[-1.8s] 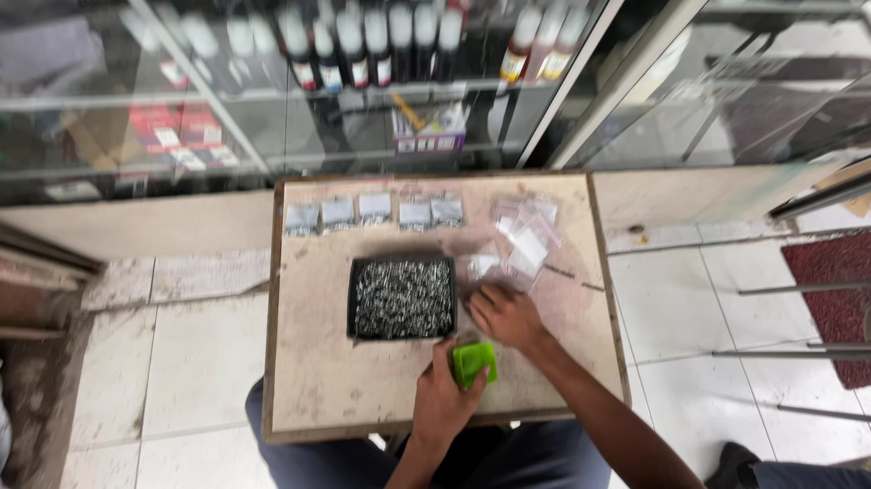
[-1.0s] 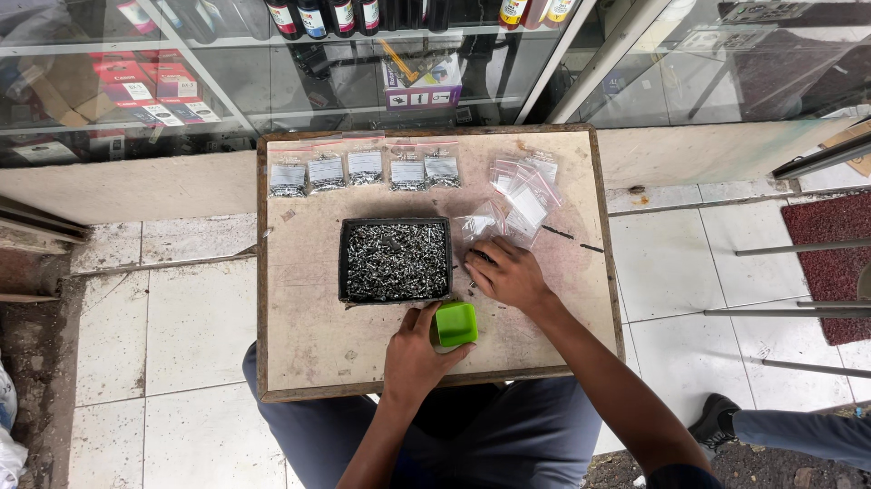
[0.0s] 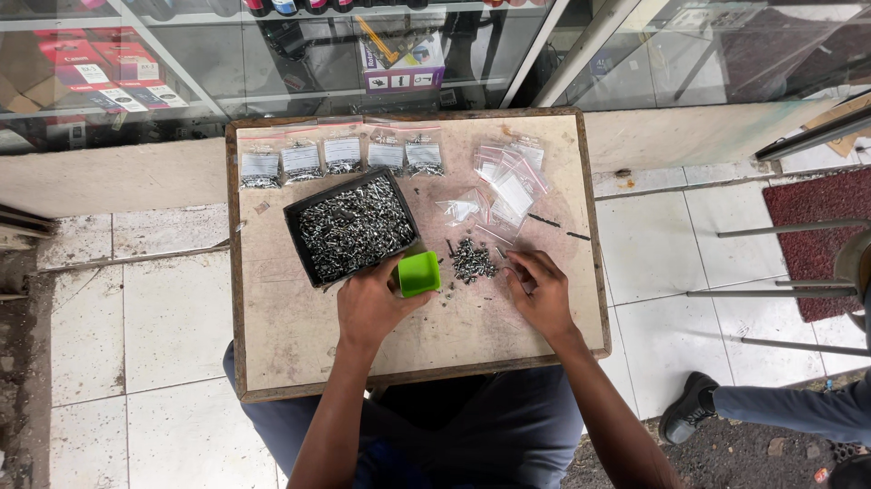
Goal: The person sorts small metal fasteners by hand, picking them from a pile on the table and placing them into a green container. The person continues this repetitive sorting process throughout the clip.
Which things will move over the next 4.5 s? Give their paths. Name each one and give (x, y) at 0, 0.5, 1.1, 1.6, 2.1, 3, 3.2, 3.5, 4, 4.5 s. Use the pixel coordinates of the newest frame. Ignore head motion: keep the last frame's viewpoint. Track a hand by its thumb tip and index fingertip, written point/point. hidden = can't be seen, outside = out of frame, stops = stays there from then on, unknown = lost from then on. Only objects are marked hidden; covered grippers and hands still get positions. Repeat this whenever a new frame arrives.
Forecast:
small green plastic container: (418, 274) (421, 253) stops
left hand: (432, 298)/(401, 259) (440, 272)/(403, 227) (455, 310)/(441, 294) (447, 301)/(446, 300) (401, 291)/(400, 284) (437, 306)/(432, 296) (433, 315)/(429, 298) (434, 314)/(427, 297) (430, 311)/(425, 298) (434, 317)/(427, 306)
right hand: (509, 268)/(507, 252) (500, 273)/(501, 260) (488, 281)/(485, 276) (489, 282)/(484, 281) (439, 260)/(435, 265) (450, 263)/(444, 256) (447, 261)/(445, 260) (445, 262)/(445, 262) (476, 277)/(474, 265) (473, 296)/(469, 292)

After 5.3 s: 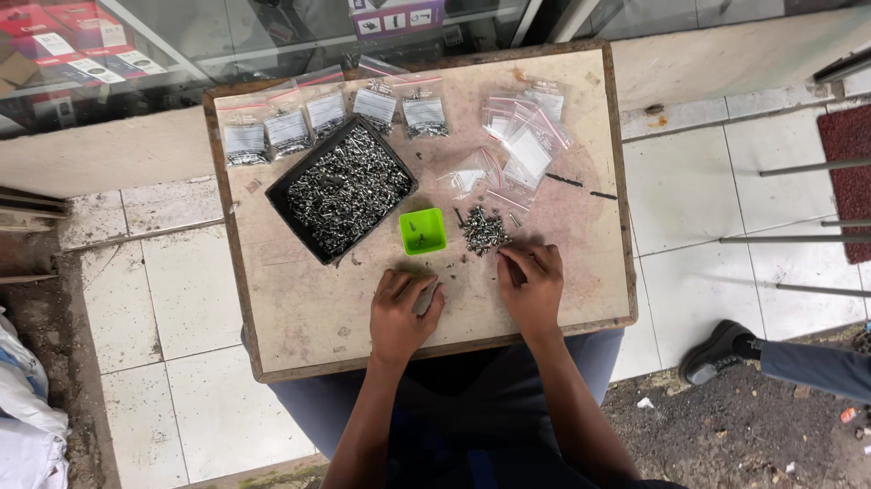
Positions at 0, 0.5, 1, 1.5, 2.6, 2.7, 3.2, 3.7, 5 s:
left hand: (440, 284)/(436, 279) (435, 281)/(433, 277) (460, 270)/(454, 259) (428, 257)/(424, 254) (443, 293)/(443, 286) (439, 292)/(439, 289) (424, 233)/(416, 226) (462, 279)/(464, 266) (460, 263)/(455, 273)
right hand: (502, 250)/(500, 248) (459, 242)/(454, 232) (500, 261)/(496, 253) (460, 250)/(454, 247) (457, 270)/(452, 270) (455, 268)/(453, 268) (460, 268)/(453, 269) (516, 229)/(513, 218) (449, 238)/(452, 234)

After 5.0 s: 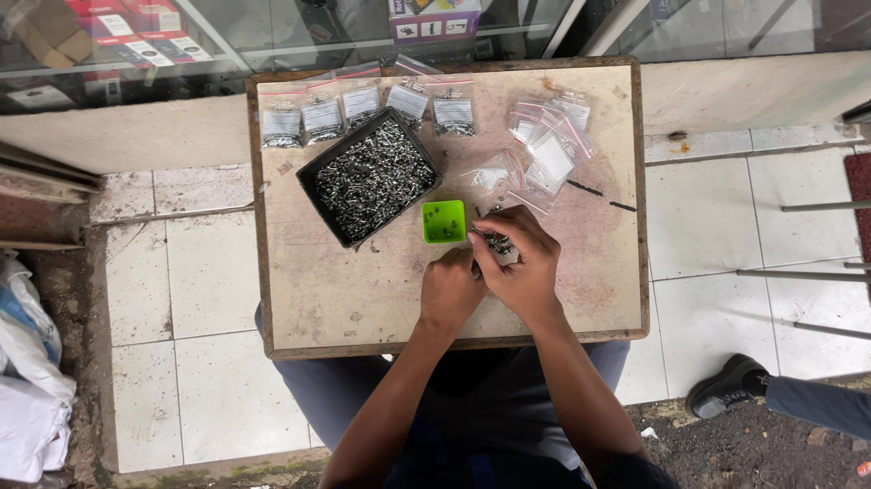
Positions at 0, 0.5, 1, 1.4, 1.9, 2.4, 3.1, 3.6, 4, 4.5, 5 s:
left hand: (477, 261)/(471, 270) (474, 263)/(472, 277) (475, 269)/(475, 265) (473, 268)/(473, 265) (452, 233)/(447, 227) (472, 275)/(481, 260) (485, 251)/(490, 237) (485, 249)/(491, 240) (480, 252)/(484, 245) (479, 259)/(476, 256) (438, 239)/(438, 236)
right hand: (472, 228)/(476, 223) (473, 226)/(479, 220) (526, 222)/(524, 215) (519, 257)/(516, 249) (515, 256)/(507, 251) (515, 249)/(512, 249) (531, 253)/(531, 240) (534, 240)/(529, 234) (520, 243)/(519, 234) (515, 240)/(509, 236) (521, 232)/(518, 220)

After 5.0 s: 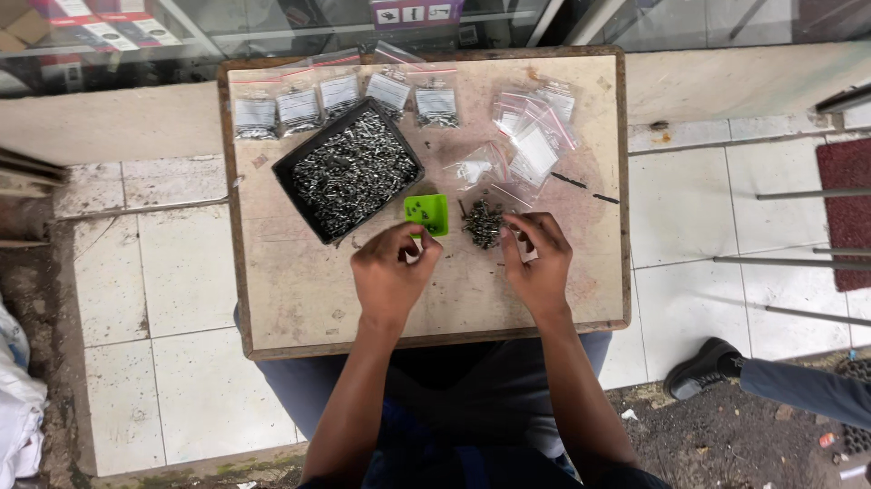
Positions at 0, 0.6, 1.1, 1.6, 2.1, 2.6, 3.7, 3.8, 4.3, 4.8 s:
left hand: (423, 235)/(423, 232) (473, 255)/(474, 242) (480, 244)/(478, 236) (477, 250)/(476, 244) (418, 261)/(417, 254) (446, 243)/(445, 232) (436, 253)/(435, 240) (443, 261)/(444, 251) (482, 261)/(483, 250) (492, 255)/(482, 251)
right hand: (506, 227)/(503, 215) (496, 234)/(494, 229) (504, 238)/(505, 238) (500, 238)/(502, 235) (446, 229)/(446, 207) (496, 256)/(495, 247) (466, 232)/(464, 219) (505, 222)/(499, 211) (498, 263)/(497, 254) (510, 257)/(507, 253)

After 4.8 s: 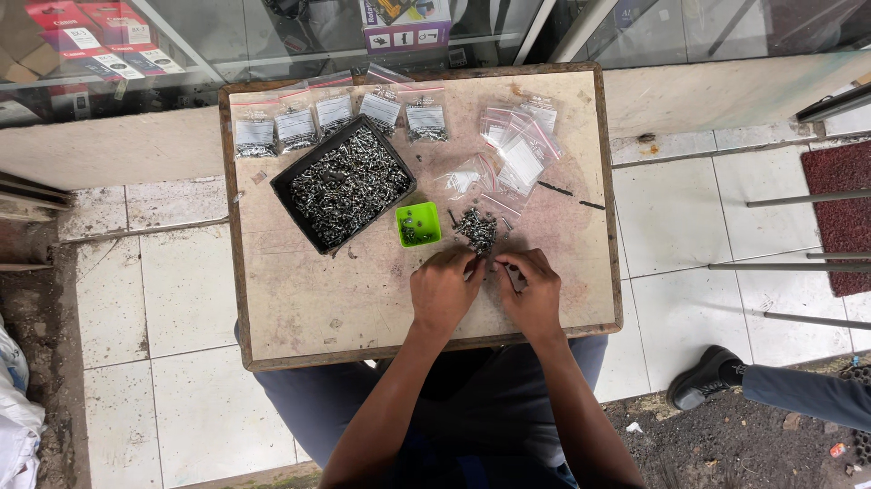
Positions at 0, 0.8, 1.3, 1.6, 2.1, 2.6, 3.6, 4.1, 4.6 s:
left hand: (483, 261)/(474, 257) (491, 267)/(480, 258) (463, 272)/(459, 269) (419, 245)/(416, 242) (473, 257)/(470, 249) (473, 258)/(469, 254) (436, 270)/(438, 261) (466, 280)/(472, 269) (475, 278)/(471, 270)
right hand: (500, 261)/(497, 257) (512, 253)/(513, 250) (482, 243)/(481, 242) (491, 226)/(489, 219) (495, 252)/(495, 248) (492, 254)/(491, 250) (464, 266)/(464, 258) (469, 278)/(468, 276) (482, 275)/(475, 270)

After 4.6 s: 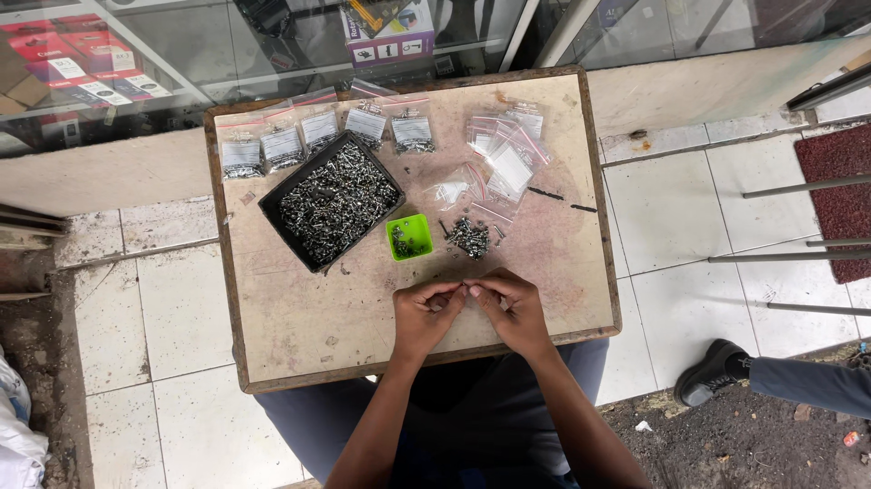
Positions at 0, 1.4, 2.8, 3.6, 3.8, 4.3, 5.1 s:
left hand: (466, 288)/(462, 281) (442, 280)/(441, 273) (413, 266)/(408, 251) (437, 281)/(439, 277) (433, 279)/(438, 277) (429, 278)/(430, 271) (397, 262)/(395, 254)
right hand: (472, 286)/(464, 281) (448, 253)/(442, 231) (486, 273)/(485, 268) (451, 277)/(449, 276) (446, 279)/(443, 279) (434, 281)/(433, 282) (427, 249)/(422, 247)

